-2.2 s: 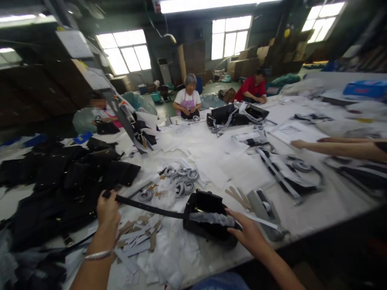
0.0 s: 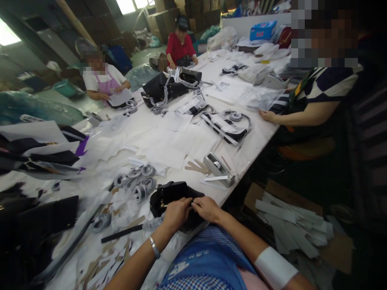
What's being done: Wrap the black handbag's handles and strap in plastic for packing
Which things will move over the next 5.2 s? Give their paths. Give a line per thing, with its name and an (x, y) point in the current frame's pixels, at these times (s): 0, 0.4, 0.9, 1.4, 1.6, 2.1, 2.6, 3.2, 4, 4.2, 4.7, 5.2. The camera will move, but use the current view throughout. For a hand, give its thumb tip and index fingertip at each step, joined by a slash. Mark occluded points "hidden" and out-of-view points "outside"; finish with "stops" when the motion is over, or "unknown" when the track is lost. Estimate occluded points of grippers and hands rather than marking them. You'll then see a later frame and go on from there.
black handbag: (174, 205) (173, 208) (175, 206) (171, 206) (170, 208) (167, 193) (167, 193) (170, 184) (173, 204) (174, 204) (176, 211) (182, 211)
black strap with clear plastic sleeve: (152, 226) (149, 228) (147, 239) (96, 213) (31, 232) (4, 255) (132, 223) (127, 209) (133, 222) (136, 222) (136, 226) (143, 226)
left hand: (192, 207)/(193, 200) (188, 205)/(190, 196) (171, 210)/(173, 201) (87, 221)/(88, 205) (26, 235)/(24, 210) unknown
right hand: (193, 204)/(195, 211) (192, 212)/(189, 194) (190, 208)/(187, 197) (180, 207)/(176, 191) (146, 247)/(139, 211) (130, 262)/(131, 262) (190, 220)/(193, 225) (188, 176)/(195, 169) (198, 225)/(198, 206) (198, 218)/(198, 206) (196, 218)/(192, 209) (195, 217)/(192, 210)

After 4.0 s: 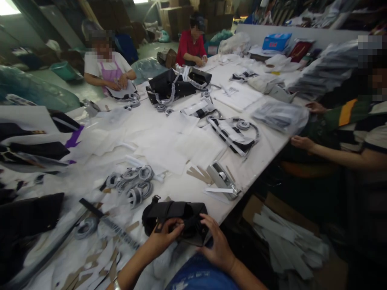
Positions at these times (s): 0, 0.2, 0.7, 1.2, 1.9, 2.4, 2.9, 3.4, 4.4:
black handbag: (175, 222) (177, 222) (179, 231) (184, 231) (182, 228) (181, 229) (182, 228) stops
black strap with clear plastic sleeve: (126, 238) (130, 239) (130, 245) (138, 246) (137, 251) (138, 251) (146, 249) (147, 252) (145, 255)
left hand: (183, 224)/(184, 226) (187, 230)/(187, 231) (191, 234)/(189, 239) (193, 232)/(189, 239) (193, 241)/(195, 225) (195, 241)/(196, 232) (194, 240)/(194, 231) (193, 240)/(193, 231) (196, 234)/(189, 238)
right hand: (200, 246)/(201, 223) (201, 238)/(201, 223) (198, 238)/(195, 228) (198, 236)/(195, 227) (198, 236)/(192, 228) (198, 233)/(198, 232) (222, 227)/(223, 230) (223, 227)/(221, 222) (199, 233)/(199, 231)

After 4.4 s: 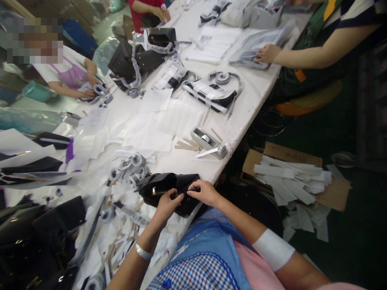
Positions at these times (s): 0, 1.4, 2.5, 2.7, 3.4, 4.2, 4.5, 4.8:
black handbag: (170, 193) (170, 192) (160, 194) (158, 200) (150, 212) stops
black strap with clear plastic sleeve: (139, 219) (141, 217) (136, 226) (144, 222) (90, 217) (103, 216) (86, 218) (91, 219)
left hand: (184, 194)/(179, 199) (184, 194)/(179, 198) (143, 218)/(149, 222) (136, 217)/(142, 216) (50, 223)/(59, 214) (93, 199)/(93, 187) (46, 215)/(55, 195) (22, 230)/(13, 224)
right hand: (189, 193)/(189, 192) (189, 193)/(190, 192) (167, 207)/(160, 205) (167, 205)/(162, 207) (129, 203)/(135, 199) (124, 219)/(127, 201) (115, 226)/(134, 227) (139, 217)/(158, 216)

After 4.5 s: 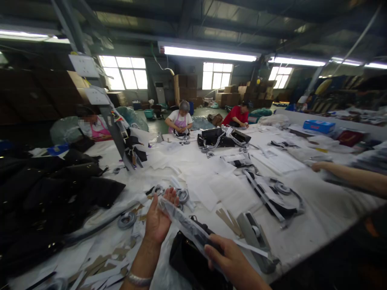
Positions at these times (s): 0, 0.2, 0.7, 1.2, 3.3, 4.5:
black handbag: (197, 259) (197, 259) (197, 259) (197, 259) (198, 252) (196, 250)
black strap with clear plastic sleeve: (180, 219) (177, 223) (175, 212) (176, 213) (216, 247) (197, 271)
left hand: (159, 195)/(168, 187) (138, 191)/(144, 186) (144, 182)/(143, 177) (159, 185)/(165, 184) (189, 221)/(189, 218) (180, 227)/(183, 218)
right hand: (203, 245)/(209, 261) (215, 256)/(221, 271) (211, 244)/(208, 220) (189, 234)/(195, 247) (294, 232)/(275, 229) (207, 237)/(209, 250)

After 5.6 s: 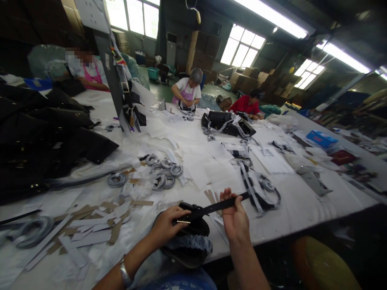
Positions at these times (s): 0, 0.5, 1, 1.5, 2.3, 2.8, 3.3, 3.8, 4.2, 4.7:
black handbag: (184, 234) (181, 235) (184, 236) (182, 238) (183, 239) (183, 240) (180, 238) (179, 235) (176, 236) (174, 239)
black strap with clear plastic sleeve: (192, 240) (197, 235) (195, 232) (196, 235) (198, 237) (193, 237) (191, 237) (180, 229) (176, 228) (178, 223)
left hand: (187, 223)/(192, 213) (187, 226)/(193, 217) (186, 222)/(186, 215) (190, 225)/(190, 221) (186, 236)/(190, 222) (180, 229)/(183, 216) (184, 233)/(187, 222) (161, 215)/(165, 211) (138, 213)/(142, 210) (134, 199)/(139, 192)
right hand: (239, 193)/(234, 197) (202, 217)/(199, 216) (219, 216)/(216, 217) (210, 221)/(205, 218) (209, 219)/(206, 215) (214, 217)/(214, 225) (193, 225)/(193, 229) (183, 230)/(183, 220) (184, 226)/(184, 218) (182, 222)/(181, 213)

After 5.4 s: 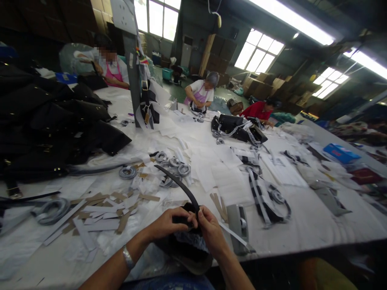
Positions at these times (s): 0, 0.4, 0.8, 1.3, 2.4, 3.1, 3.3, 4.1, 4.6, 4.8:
black handbag: (184, 240) (182, 238) (187, 236) (187, 238) (184, 241) (185, 241) (184, 241) (183, 240) (187, 236) (193, 238)
black strap with clear plastic sleeve: (193, 228) (189, 232) (195, 233) (196, 236) (188, 238) (185, 238) (180, 235) (173, 228) (184, 223) (184, 228)
left hand: (190, 229)/(193, 221) (182, 226)/(185, 218) (179, 227)/(181, 218) (179, 227)/(181, 218) (182, 235)/(183, 223) (179, 233)/(181, 224) (177, 230)/(178, 216) (125, 221)/(125, 213) (182, 225)/(185, 216) (182, 231)/(187, 220)
right hand: (200, 209)/(197, 222) (203, 218)/(201, 230) (220, 210)/(215, 215) (205, 218)/(208, 231) (187, 225)/(189, 236) (184, 223)/(187, 233) (178, 231)/(182, 225) (182, 230)/(182, 224) (186, 243)/(189, 213) (178, 246)/(180, 219)

